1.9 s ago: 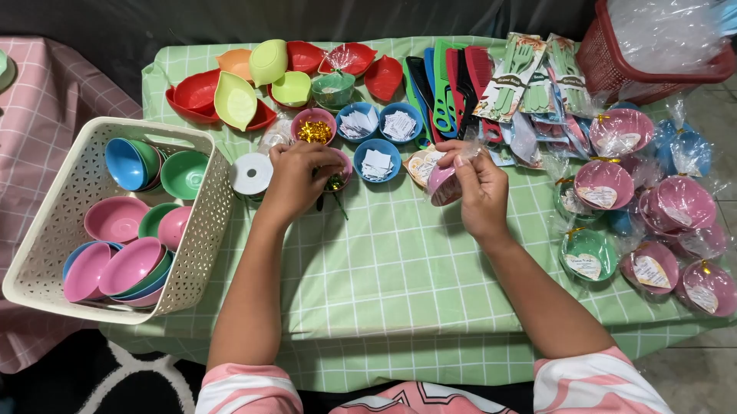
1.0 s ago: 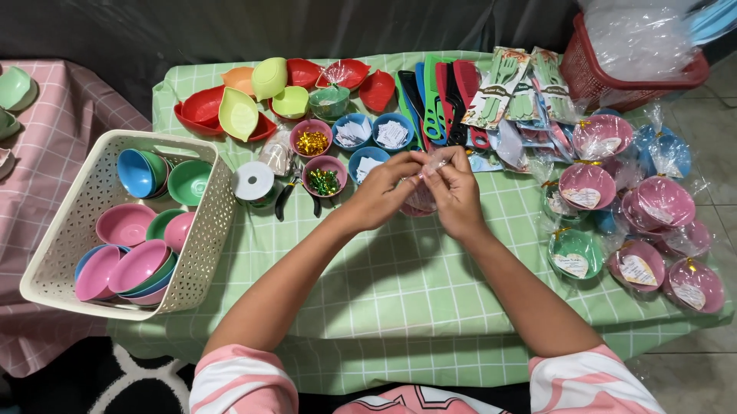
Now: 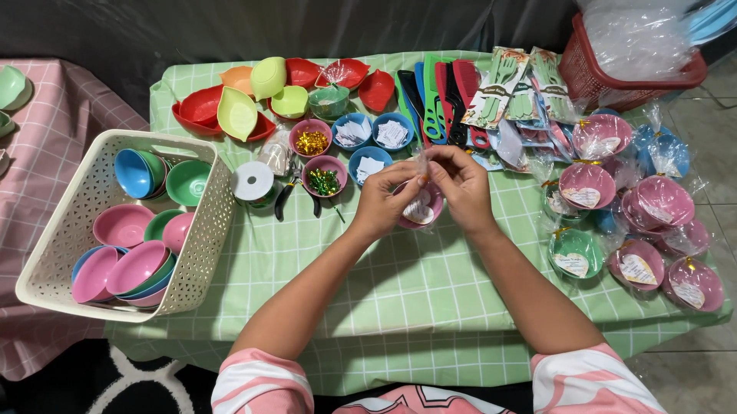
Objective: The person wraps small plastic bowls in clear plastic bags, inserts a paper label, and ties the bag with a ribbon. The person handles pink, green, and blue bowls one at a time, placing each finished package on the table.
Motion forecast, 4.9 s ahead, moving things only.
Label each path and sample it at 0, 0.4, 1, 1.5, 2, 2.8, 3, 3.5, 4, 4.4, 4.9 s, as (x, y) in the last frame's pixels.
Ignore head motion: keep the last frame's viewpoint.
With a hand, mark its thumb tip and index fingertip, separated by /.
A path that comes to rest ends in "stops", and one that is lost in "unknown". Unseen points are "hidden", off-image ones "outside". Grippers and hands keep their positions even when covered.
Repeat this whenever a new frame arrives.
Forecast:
pink bowl in clear bag with label: (420, 206) (420, 207) (410, 203) (406, 213) (409, 215) (402, 214) (400, 214) (404, 216) (414, 205) (420, 200) (415, 196)
gold twist tie: (424, 174) (426, 176) (425, 180) (425, 184) (423, 188) (407, 187) (402, 186) (401, 188) (411, 182) stops
left hand: (424, 179)/(431, 173) (423, 183)/(429, 175) (412, 173)/(410, 158) (418, 186)/(412, 148) (423, 190)/(406, 162) (395, 188)/(395, 184) (393, 184)/(399, 176) (397, 181)/(397, 184) (410, 181)/(411, 187) (424, 193)/(424, 199) (424, 188)/(424, 187)
right hand: (431, 164)/(427, 151) (431, 163)/(436, 161) (421, 173)/(426, 172) (414, 192)/(425, 160) (418, 194)/(422, 184) (404, 194)/(408, 188) (403, 188)/(405, 182) (404, 186)/(403, 185) (414, 178)/(422, 176) (424, 171)/(434, 173) (421, 171)/(421, 166)

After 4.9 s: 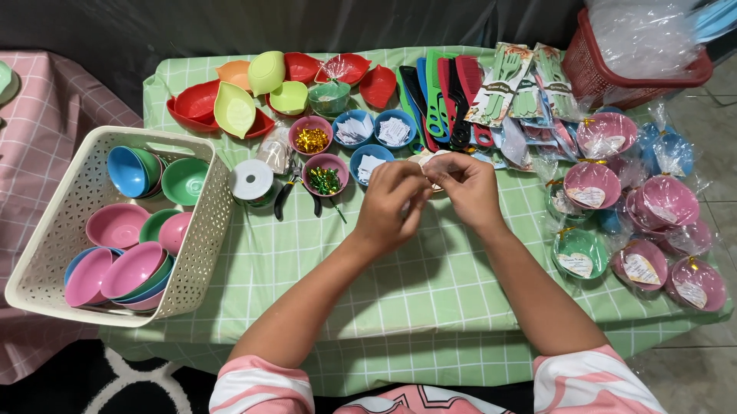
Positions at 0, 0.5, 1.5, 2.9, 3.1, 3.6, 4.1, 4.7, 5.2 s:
pink bowl in clear bag with label: (419, 195) (418, 212) (424, 221) (418, 214) (417, 215) (422, 212) (420, 218) (412, 215) (411, 208)
gold twist tie: (418, 183) (420, 184) (439, 187) (411, 182) (409, 184) (410, 185) (414, 188) (406, 186) (410, 181)
left hand: (429, 188)/(429, 187) (425, 191)/(415, 173) (434, 192)/(419, 172) (414, 169)/(410, 165) (407, 166)/(405, 163) (407, 165)/(407, 154) (402, 160)/(407, 166) (398, 159)/(389, 141) (394, 155)/(375, 122)
right hand: (424, 170)/(425, 165) (424, 168)/(425, 163) (450, 161)/(458, 160) (408, 183)/(416, 187) (406, 185)/(415, 190) (414, 183)/(422, 186) (416, 185)/(418, 187) (409, 187)/(410, 187) (411, 180)/(412, 176)

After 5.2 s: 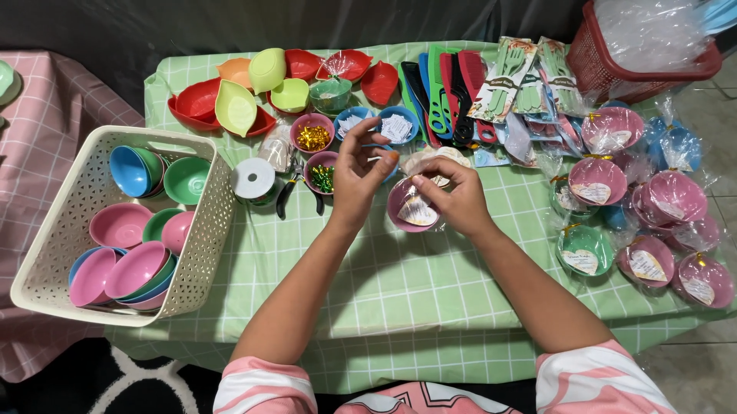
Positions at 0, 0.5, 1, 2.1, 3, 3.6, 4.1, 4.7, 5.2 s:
pink bowl in clear bag with label: (413, 206) (419, 205) (407, 195) (644, 99) (621, 103) stops
gold twist tie: (412, 179) (427, 180) hidden hidden hidden hidden hidden hidden hidden
left hand: (396, 154)/(376, 120) (424, 177)/(419, 176) (402, 162)/(396, 170) (445, 210)/(443, 189) (440, 210)/(435, 193) stops
right hand: (414, 179)/(414, 174) (438, 158)/(439, 162) (410, 183)/(416, 164) (666, 89)/(678, 83) (640, 52)/(655, 51) (684, 15)/(699, 9) (689, 48)/(664, 54) (683, 60)/(646, 61) (672, 57)/(643, 56)

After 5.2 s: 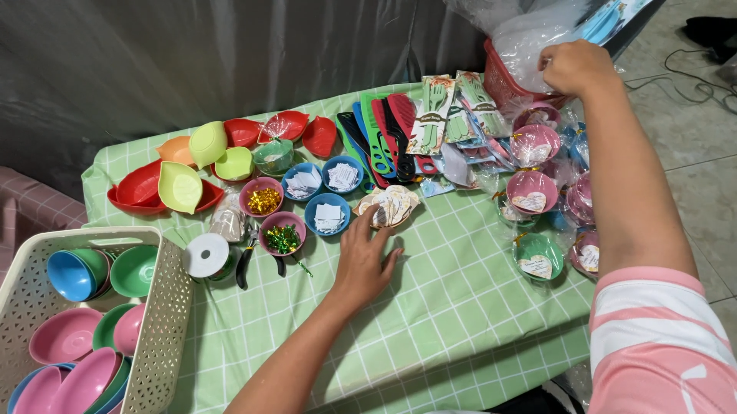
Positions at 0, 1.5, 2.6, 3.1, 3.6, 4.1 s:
clear plastic bag: hidden (376, 210) (375, 301) (358, 301) (361, 298) (372, 306)
green plastic bowl: (135, 270) (135, 270) (135, 270) (135, 270) (148, 271) (153, 248)
left hand: (398, 250)/(391, 232) (372, 255)/(358, 231) (358, 267)/(354, 264) (111, 263)/(126, 253) (131, 269)/(116, 253) (125, 257)/(131, 211)
right hand: (566, 74)/(543, 75) (394, 178)/(404, 171) (368, 248)/(372, 253) (370, 247)/(384, 260) stops

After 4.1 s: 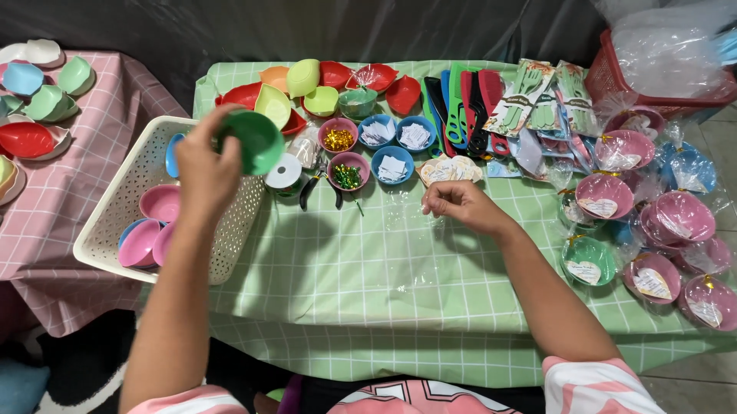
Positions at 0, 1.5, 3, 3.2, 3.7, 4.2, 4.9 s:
clear plastic bag: (412, 251) (431, 236) (422, 239) (422, 238) (425, 232) (424, 238) (426, 241)
green plastic bowl: (250, 143) (423, 180) (419, 185) (419, 184) (417, 176) (419, 183) (421, 189)
heart-shaped paper label: hidden hidden (436, 165) (416, 175) (413, 173) (416, 179) (417, 184)
left hand: (228, 143)/(242, 106) (407, 191)/(408, 159) (407, 198)/(410, 161) (408, 198)/(411, 159) (403, 187)/(403, 158) (403, 182)/(408, 163) (402, 184)/(404, 168)
right hand: (424, 202)/(432, 216) (430, 179)/(432, 152) (453, 162)/(460, 164) (430, 171)/(432, 171) (439, 168)/(430, 145) (437, 173)/(431, 154) (437, 175)/(432, 161)

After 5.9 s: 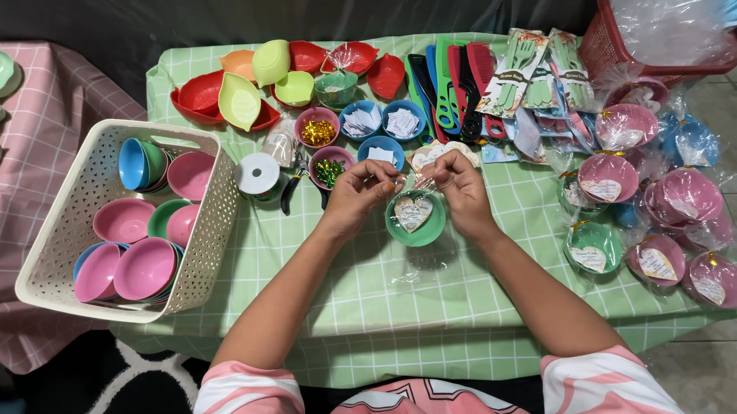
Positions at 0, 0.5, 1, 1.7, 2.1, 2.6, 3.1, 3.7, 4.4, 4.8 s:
clear plastic bag: (418, 239) (390, 228) (375, 228) (399, 197) (407, 202) (391, 187) (394, 200) (394, 210) (404, 208) (409, 214)
green plastic bowl: (416, 217) (389, 229) (373, 243) (400, 204) (407, 211) (390, 196) (397, 211) (394, 218) (405, 213) (410, 225)
heart-shaped paper label: (412, 213) (389, 222) (374, 234) (399, 198) (398, 201) (397, 204) (396, 207) (393, 214) (405, 210) (409, 220)
left hand: (394, 182)/(386, 182) (387, 172)/(378, 174) (387, 174)/(377, 172) (422, 214)/(394, 155) (426, 224)/(413, 165) (415, 209)/(380, 153) (400, 179)/(388, 169) (397, 178)/(391, 169) (389, 178)/(366, 143) (407, 184)/(408, 181)
right hand: (440, 169)/(438, 175) (403, 201)/(412, 198) (401, 206)/(407, 207) (434, 175)/(445, 171) (446, 163)/(452, 159) (407, 203)/(405, 164) (405, 190)/(401, 175) (407, 185)/(391, 186) (424, 178)/(403, 184) (418, 188)/(410, 198)

